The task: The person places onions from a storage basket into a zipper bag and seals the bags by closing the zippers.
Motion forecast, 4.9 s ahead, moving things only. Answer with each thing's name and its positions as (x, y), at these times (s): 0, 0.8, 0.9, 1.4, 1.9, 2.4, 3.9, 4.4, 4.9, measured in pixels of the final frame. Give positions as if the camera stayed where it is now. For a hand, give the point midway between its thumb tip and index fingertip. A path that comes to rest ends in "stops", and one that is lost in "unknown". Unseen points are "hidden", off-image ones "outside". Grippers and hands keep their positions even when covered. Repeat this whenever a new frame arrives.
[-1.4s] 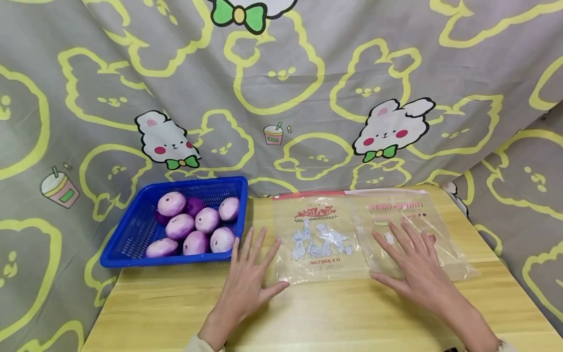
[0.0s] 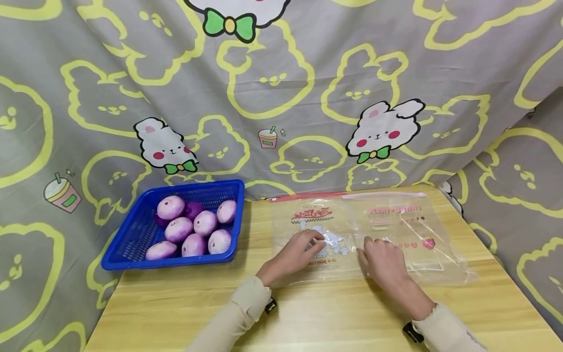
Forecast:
clear zipper bag with red zipper: (316, 240) (316, 241) (316, 243) (313, 264) (303, 262) (298, 248) (276, 209) (285, 220) (298, 259)
left hand: (326, 244) (312, 241) (308, 246) (307, 252) (291, 210) (272, 204) (257, 211) (285, 231) (280, 243)
right hand: (369, 256) (353, 251) (346, 250) (332, 248) (332, 247) (331, 233) (273, 223) (268, 217) (270, 228)

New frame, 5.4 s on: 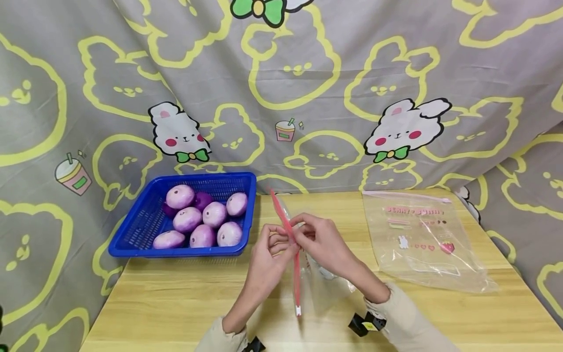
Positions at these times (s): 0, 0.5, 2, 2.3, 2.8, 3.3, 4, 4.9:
clear zipper bag with red zipper: (317, 259) (317, 253) (323, 225) (324, 222) (323, 231) (315, 220) (312, 220) (309, 223)
left hand: (294, 240) (288, 238) (300, 245) (298, 252) (302, 258) (307, 255) (293, 265) (284, 259)
right hand: (292, 232) (289, 233) (358, 215) (360, 203) (343, 221) (328, 203) (317, 192) (324, 200)

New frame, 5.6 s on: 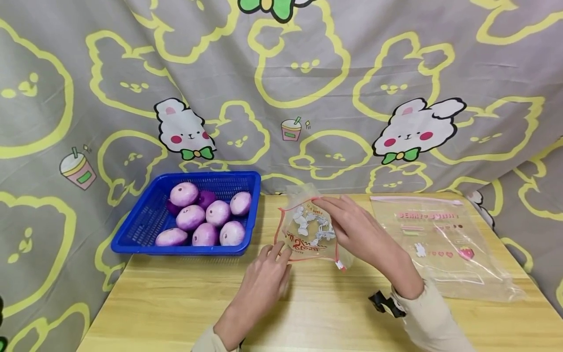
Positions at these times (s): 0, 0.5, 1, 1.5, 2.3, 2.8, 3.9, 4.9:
left hand: (290, 260) (294, 263) (280, 261) (252, 242) (239, 233) (239, 232) (239, 230) (236, 222)
right hand: (323, 209) (323, 210) (322, 210) (319, 211) (321, 213) (323, 215) (318, 218) (310, 212)

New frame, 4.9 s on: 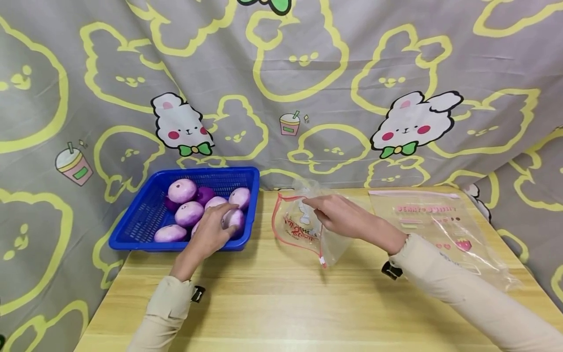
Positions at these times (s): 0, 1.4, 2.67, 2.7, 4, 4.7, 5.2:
clear zipper bag with red zipper: (310, 222) (315, 211) (314, 215) (315, 215) (314, 213) (319, 209) (314, 208)
purple onion: (232, 220) (229, 206) (263, 207) (265, 207) (298, 217) (323, 206) (326, 209)
left hand: (235, 217) (231, 208) (262, 211) (264, 211) (282, 217) (287, 234) (279, 231)
right hand: (310, 207) (316, 183) (305, 190) (304, 190) (307, 185) (317, 182) (318, 184)

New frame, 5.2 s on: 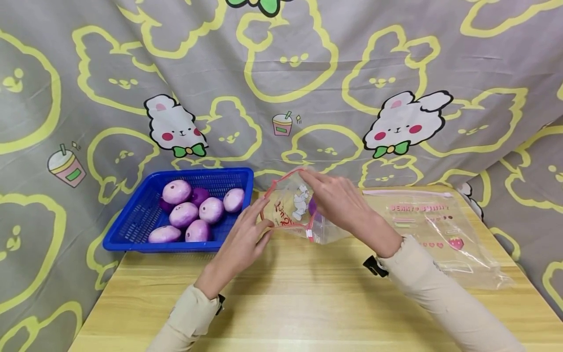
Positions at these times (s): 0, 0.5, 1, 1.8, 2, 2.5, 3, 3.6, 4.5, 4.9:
purple onion: (198, 232) (198, 232) (198, 232) (198, 232) (198, 231) (198, 231) (200, 231) (201, 228) (213, 210) (234, 203)
left hand: (272, 231) (269, 230) (244, 226) (201, 221) (197, 224) (196, 229) (198, 228) (198, 226) (210, 213) (233, 206)
right hand: (309, 183) (304, 185) (303, 184) (299, 186) (297, 185) (297, 187) (303, 193) (303, 192) (301, 197) (299, 199)

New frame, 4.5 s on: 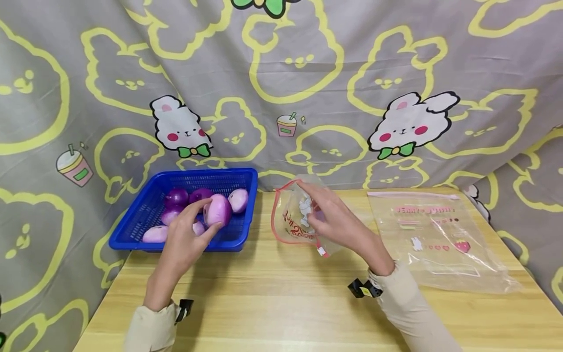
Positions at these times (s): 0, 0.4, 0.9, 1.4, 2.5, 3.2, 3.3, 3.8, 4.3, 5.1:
purple onion: (217, 210) (238, 204) (265, 204) (286, 213) (290, 218) (304, 213) (305, 214) stops
left hand: (214, 213) (238, 207) (265, 205) (286, 216) (285, 218) (291, 222) (293, 223) (285, 218) (284, 216) (261, 219)

